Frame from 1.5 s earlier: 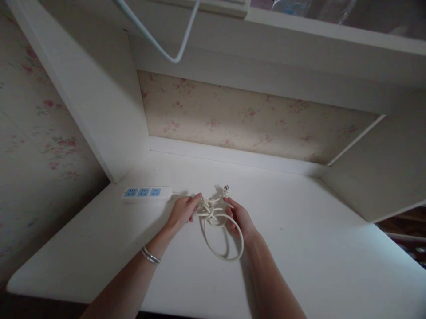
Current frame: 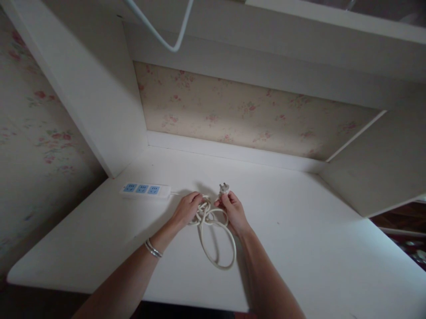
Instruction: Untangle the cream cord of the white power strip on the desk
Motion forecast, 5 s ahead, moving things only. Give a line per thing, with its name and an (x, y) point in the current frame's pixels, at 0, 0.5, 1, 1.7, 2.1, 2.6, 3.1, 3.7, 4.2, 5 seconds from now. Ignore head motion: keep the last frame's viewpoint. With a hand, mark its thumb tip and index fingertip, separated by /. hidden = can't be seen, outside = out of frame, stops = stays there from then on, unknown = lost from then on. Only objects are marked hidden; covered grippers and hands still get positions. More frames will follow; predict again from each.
left hand: (202, 195)/(206, 201) (204, 197)/(204, 203) (202, 193)/(203, 197) (202, 192)/(203, 196) (202, 190)/(204, 192) (205, 199)/(204, 194) (207, 197)/(206, 194) (207, 195)/(204, 194) (210, 199)/(210, 196) (208, 198)/(211, 199)
right hand: (223, 195)/(220, 197) (223, 197)/(219, 200) (216, 203)/(211, 200) (214, 206)/(211, 199) (213, 204)/(213, 195) (215, 201)/(217, 199) (222, 196)/(222, 195) (219, 201)/(215, 196) (223, 196)/(219, 197) (220, 200)/(219, 189)

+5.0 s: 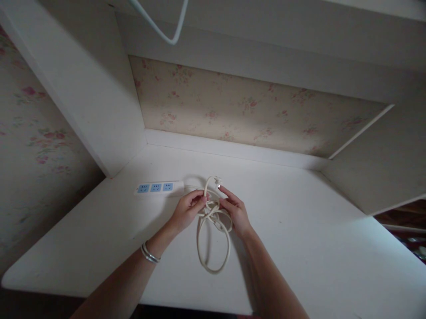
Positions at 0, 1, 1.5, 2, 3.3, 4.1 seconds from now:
white power strip with cream cord: (209, 211) (206, 210) (206, 208) (209, 206) (203, 201) (204, 202)
left hand: (208, 198)/(211, 198) (197, 187)/(203, 190) (195, 186)/(192, 180) (204, 194)/(204, 195) (198, 191)/(198, 191) (202, 192)/(203, 198)
right hand: (221, 199)/(220, 188) (211, 210)/(208, 207) (212, 207)/(215, 206) (217, 203)/(217, 200) (226, 197)/(224, 197) (214, 206)/(214, 210)

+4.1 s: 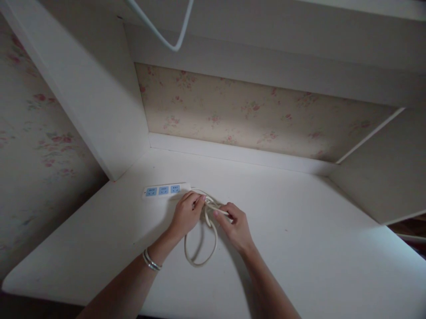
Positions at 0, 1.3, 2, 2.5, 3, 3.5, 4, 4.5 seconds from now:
white power strip with cream cord: (206, 207) (205, 213) (208, 219) (211, 213) (212, 215) (212, 216) (213, 219) (214, 221)
right hand: (216, 212)/(217, 216) (252, 193)/(249, 189) (245, 194)/(238, 200) (246, 195)/(241, 197) (241, 196)/(236, 197) (241, 196)/(236, 196) (236, 196)/(232, 196) (229, 199)/(225, 195)

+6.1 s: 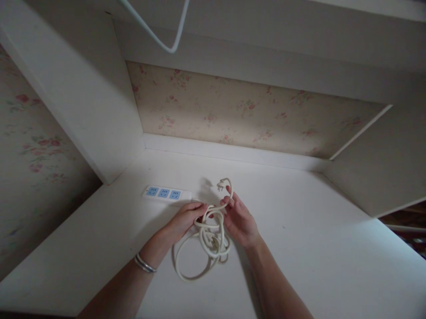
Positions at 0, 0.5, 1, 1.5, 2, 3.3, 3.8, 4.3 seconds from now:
white power strip with cream cord: (210, 229) (207, 224) (208, 223) (210, 225) (210, 228) (209, 225) (210, 221) (210, 220)
left hand: (211, 207)/(212, 214) (204, 201)/(206, 208) (204, 202)/(208, 205) (203, 204)/(209, 209) (203, 209)/(211, 210) (201, 207)/(209, 203) (211, 207)/(212, 203) (205, 203)/(209, 207)
right hand: (234, 201)/(229, 189) (257, 191)/(253, 188) (246, 193)/(246, 194) (233, 198)/(231, 197) (221, 205)/(217, 204) (228, 199)/(221, 199) (220, 204)/(218, 203) (226, 202)/(217, 196)

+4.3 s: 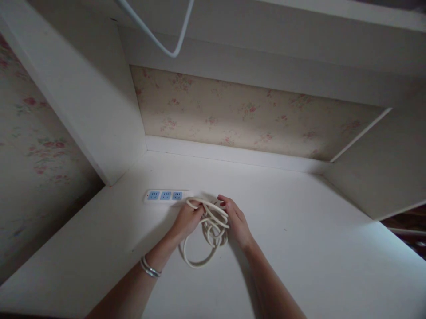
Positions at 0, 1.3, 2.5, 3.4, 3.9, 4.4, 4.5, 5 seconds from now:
white power strip with cream cord: (212, 222) (209, 224) (214, 224) (215, 222) (204, 216) (201, 209) (203, 210) (206, 212)
left hand: (206, 205)/(211, 209) (199, 202)/(198, 211) (198, 194)/(204, 195) (212, 211)/(214, 211) (195, 193)/(195, 203) (194, 196)/(195, 196) (196, 198)/(198, 195) (200, 198)/(203, 198)
right hand: (228, 204)/(219, 198) (220, 210)/(229, 189) (250, 194)/(247, 194) (253, 194)/(254, 194) (268, 193)/(268, 191) (263, 193)/(272, 190) (260, 193)/(267, 189) (236, 197)/(234, 193)

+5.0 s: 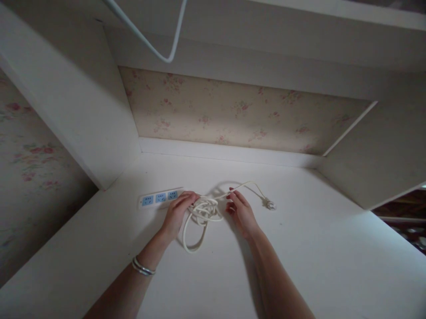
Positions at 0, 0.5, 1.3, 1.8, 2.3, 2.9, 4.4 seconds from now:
white power strip with cream cord: (202, 211) (203, 211) (205, 218) (205, 222) (207, 224) (207, 218) (206, 223)
left hand: (195, 197)/(198, 197) (192, 196)/(194, 191) (198, 206)/(206, 204) (205, 210)/(211, 209) (209, 218)/(215, 210) (205, 212)/(210, 208) (199, 212)/(206, 210)
right hand: (231, 194)/(230, 191) (233, 194)/(230, 196) (225, 200)/(221, 199) (219, 205)/(214, 204) (215, 210)/(208, 208) (255, 190)/(251, 193) (231, 199)/(228, 206)

